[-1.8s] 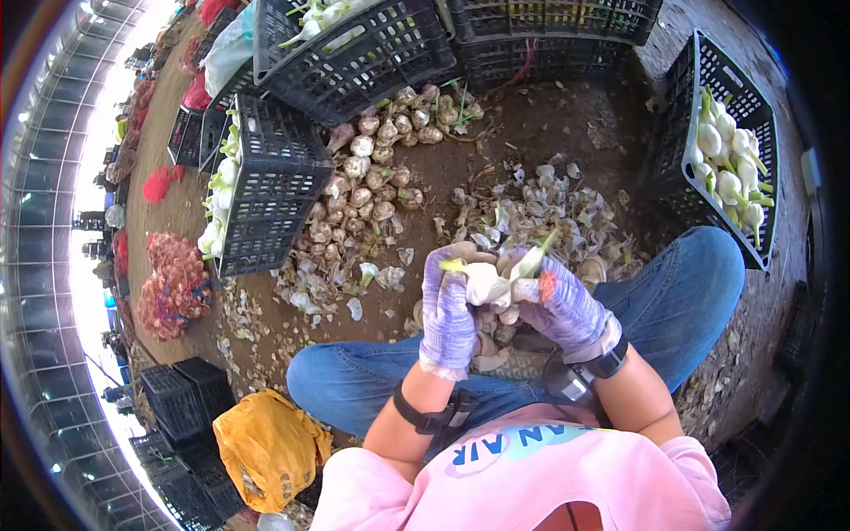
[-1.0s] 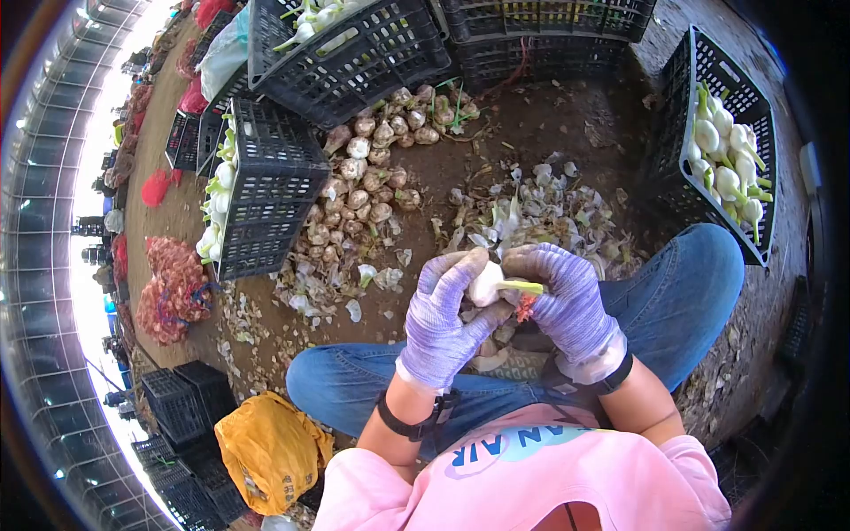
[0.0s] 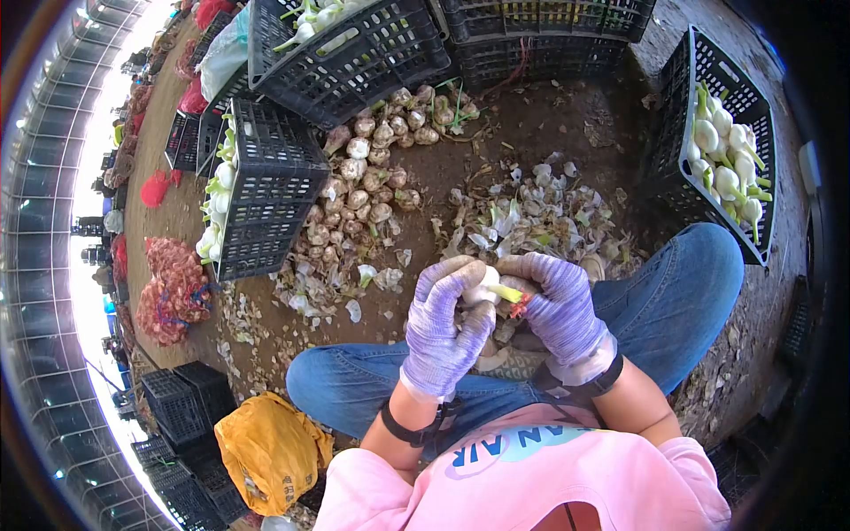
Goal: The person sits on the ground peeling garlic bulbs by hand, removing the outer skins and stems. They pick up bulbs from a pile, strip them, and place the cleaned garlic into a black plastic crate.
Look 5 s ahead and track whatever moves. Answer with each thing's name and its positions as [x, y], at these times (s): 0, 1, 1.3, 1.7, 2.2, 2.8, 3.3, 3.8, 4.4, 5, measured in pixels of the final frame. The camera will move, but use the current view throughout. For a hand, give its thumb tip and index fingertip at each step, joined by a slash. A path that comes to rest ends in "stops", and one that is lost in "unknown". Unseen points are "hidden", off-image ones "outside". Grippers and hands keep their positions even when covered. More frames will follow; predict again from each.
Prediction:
garlic bulb: [481, 284] [478, 277] [436, 249] hidden hidden hidden hidden hidden hidden hidden
garlic bulb: [406, 199] [406, 199] [406, 199] [406, 199] [428, 195] [496, 273] [477, 285] [485, 277] [455, 275] [480, 207]
left hand: [492, 305]/[475, 270] [458, 287]/[454, 259] [404, 247]/[420, 229] [334, 133]/[321, 128] [430, 182]/[428, 183] [513, 303]/[490, 229] [497, 301]/[479, 255] [457, 257]/[476, 249] [418, 273]/[435, 242] [463, 207]/[470, 197]
right hand: [505, 290]/[503, 268] [499, 294]/[503, 252] [524, 238]/[523, 227] [500, 245]/[499, 232] [499, 227]/[499, 216] [515, 265]/[507, 242] [524, 302]/[513, 284] [560, 266]/[515, 254] [623, 197]/[586, 183] [507, 270]/[506, 257]

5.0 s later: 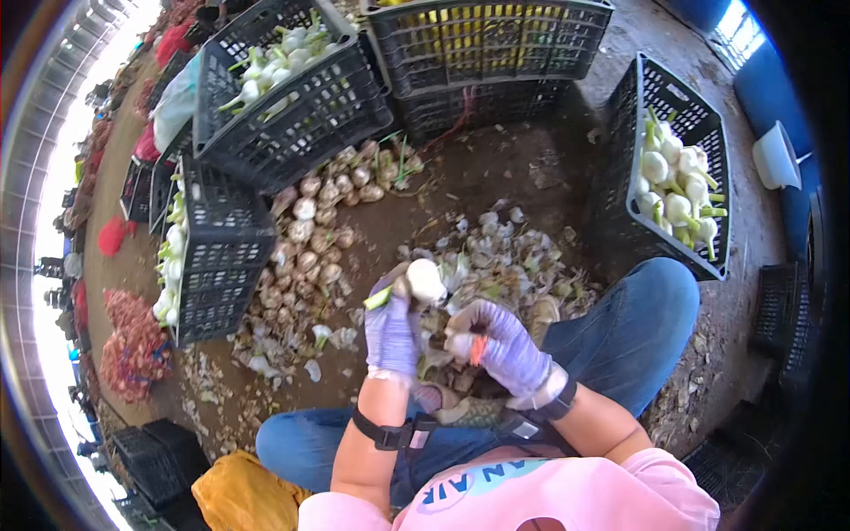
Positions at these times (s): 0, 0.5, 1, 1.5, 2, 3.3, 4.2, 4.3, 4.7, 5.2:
garlic bulb: hidden hidden [360, 288] [437, 353] [430, 370] [427, 351] [434, 366] [432, 370] [429, 371] [430, 382]
left hand: [407, 283]/[414, 267] [379, 262]/[361, 247] [371, 289]/[355, 287] [464, 380]/[432, 325] [381, 342]/[443, 331] [425, 382]/[411, 319] [453, 382]/[427, 342] [460, 388]/[428, 342] [460, 390]/[421, 339] [402, 368]/[430, 333]
right hand: [454, 343]/[452, 330] [454, 310]/[453, 301] [447, 296]/[444, 290] [462, 331]/[452, 319] [477, 380]/[464, 358] [481, 340]/[471, 320] [462, 358]/[452, 344] [462, 362]/[451, 348] [463, 361]/[450, 347] [471, 381]/[453, 362]

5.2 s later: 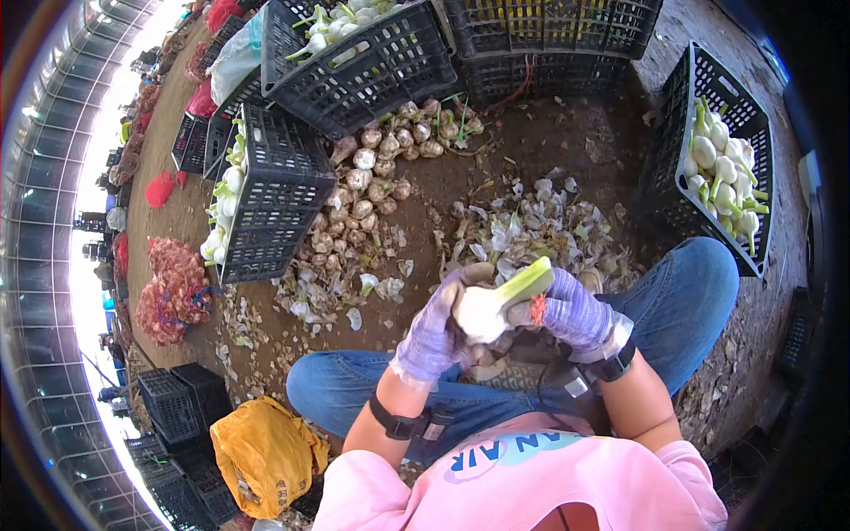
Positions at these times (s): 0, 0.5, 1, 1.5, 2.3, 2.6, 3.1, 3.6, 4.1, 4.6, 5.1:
garlic bulb: [479, 313] [487, 283] [479, 290] [489, 285] [527, 190] hidden hidden hidden hidden hidden hidden
garlic bulb: hidden hidden hidden hidden hidden hidden hidden [433, 211] [483, 281] [467, 290] [482, 278]
left hand: [455, 292]/[483, 268] [453, 272]/[475, 257] [482, 315]/[469, 253] [494, 307]/[483, 266] [510, 210]/[513, 187] [521, 155]/[502, 131] [366, 156]/[358, 143] [434, 218]/[410, 191] [490, 317]/[465, 263] [461, 307]/[470, 262] [461, 277]/[479, 258]
right hand: [520, 315]/[504, 296] [542, 278]/[515, 260] [549, 248]/[544, 220] [518, 270]/[516, 262] [533, 245]/[530, 224] [532, 240]/[522, 231] [507, 232]/[500, 235] [506, 247]/[497, 242] [501, 277]/[498, 254] [508, 304]/[501, 289] [544, 280]/[513, 267]

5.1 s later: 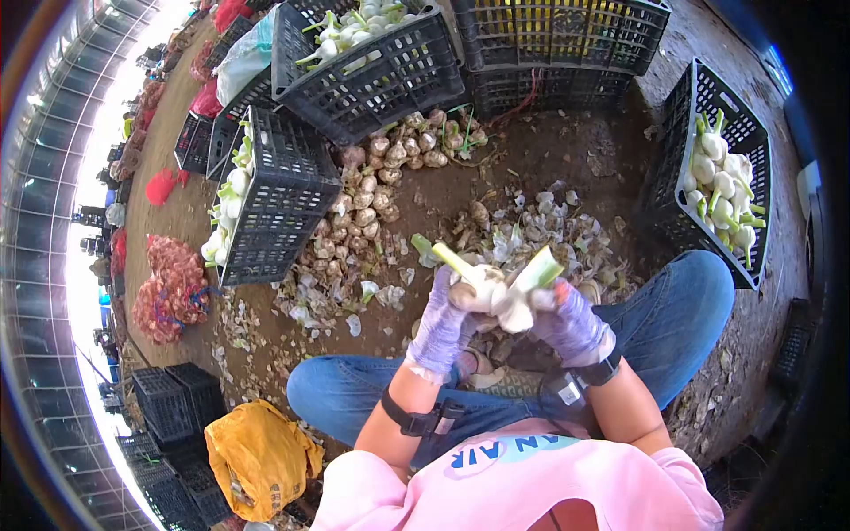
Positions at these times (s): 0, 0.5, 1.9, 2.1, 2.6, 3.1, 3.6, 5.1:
garlic bulb: [483, 288] [480, 289] [478, 267] [703, 224] [757, 205] stops
garlic bulb: [478, 211] [478, 211] [478, 211] [478, 211] [478, 200] [487, 290] [474, 313] [488, 318]
left hand: [469, 287]/[484, 268] [504, 323]/[470, 260] [463, 243]/[475, 243] [573, 212]/[568, 180] [490, 216]/[475, 198] [507, 326]/[474, 264] [470, 317]/[473, 284] [470, 319]/[468, 294]
right hand: [548, 291]/[518, 278] [515, 303]/[513, 272] [525, 296]/[522, 275] [526, 278]/[531, 257] [531, 255]/[524, 253] [517, 282]/[507, 266] [520, 329]/[508, 309] [517, 307]/[516, 294]

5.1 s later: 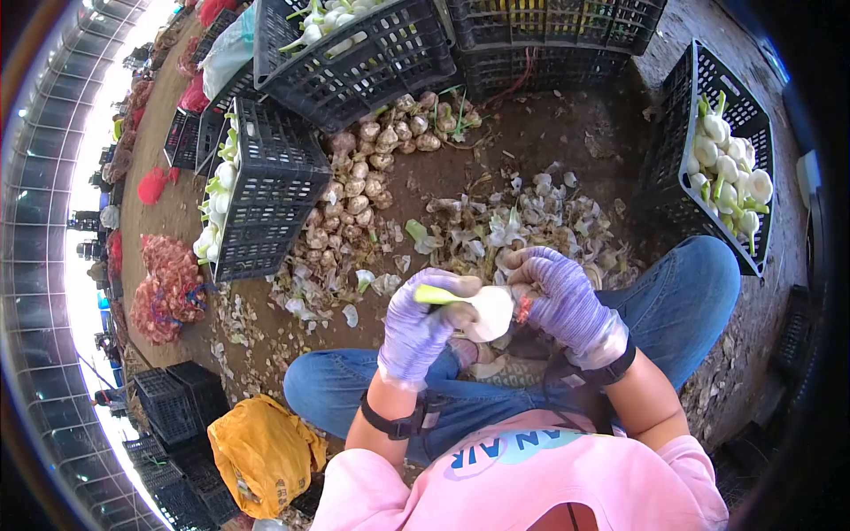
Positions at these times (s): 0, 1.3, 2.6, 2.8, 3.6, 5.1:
garlic bulb: [487, 312] hidden [742, 155] stops
garlic bulb: hidden hidden [487, 288] [471, 287] [479, 277] [382, 224]
left hand: [468, 313]/[465, 286] [442, 164]/[418, 150] [503, 318]/[483, 247] [449, 268]/[488, 256] [469, 280]/[471, 247] [380, 204]/[358, 209]
right hand: [518, 297]/[516, 283] [525, 231]/[528, 221] [517, 281]/[507, 272] [510, 300]/[506, 281] [558, 254]/[523, 249] [500, 248]/[499, 240]

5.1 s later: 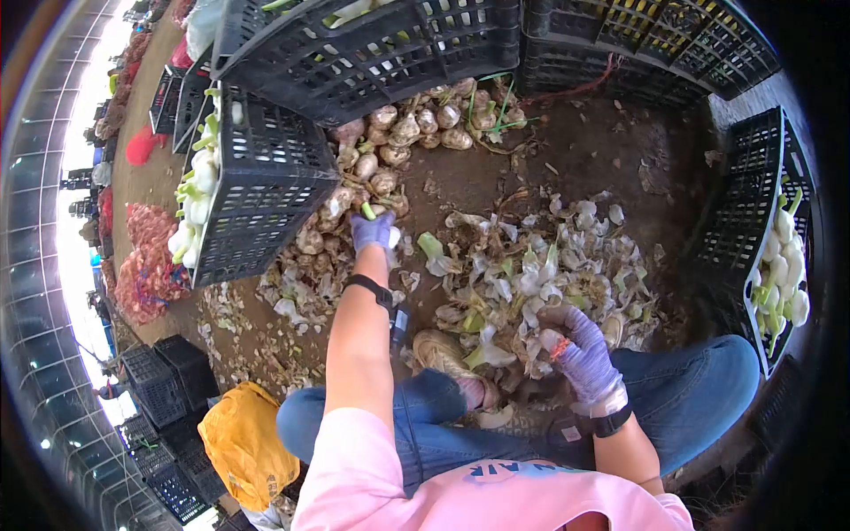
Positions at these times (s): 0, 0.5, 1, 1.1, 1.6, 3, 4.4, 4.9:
garlic bulb: [390, 236] [471, 369] [522, 472] [518, 490] [516, 487] [657, 389] hidden hidden
garlic bulb: hidden [489, 321] [553, 464] [551, 463] [563, 447] [698, 353] hidden hidden
left hand: [390, 213]/[362, 213] [505, 358]/[487, 293] [547, 466]/[559, 440] [547, 481]/[549, 423] [544, 472]/[552, 405] [664, 387]/[675, 336] [545, 460]/[517, 395] [499, 408]/[531, 384]
right hand: [545, 339]/[543, 320] [554, 358]/[545, 333] [594, 464]/[583, 435] [594, 471]/[582, 444] [619, 429]/[589, 412] [623, 345]/[616, 323] [567, 425]/[558, 399] [563, 425]/[557, 404]

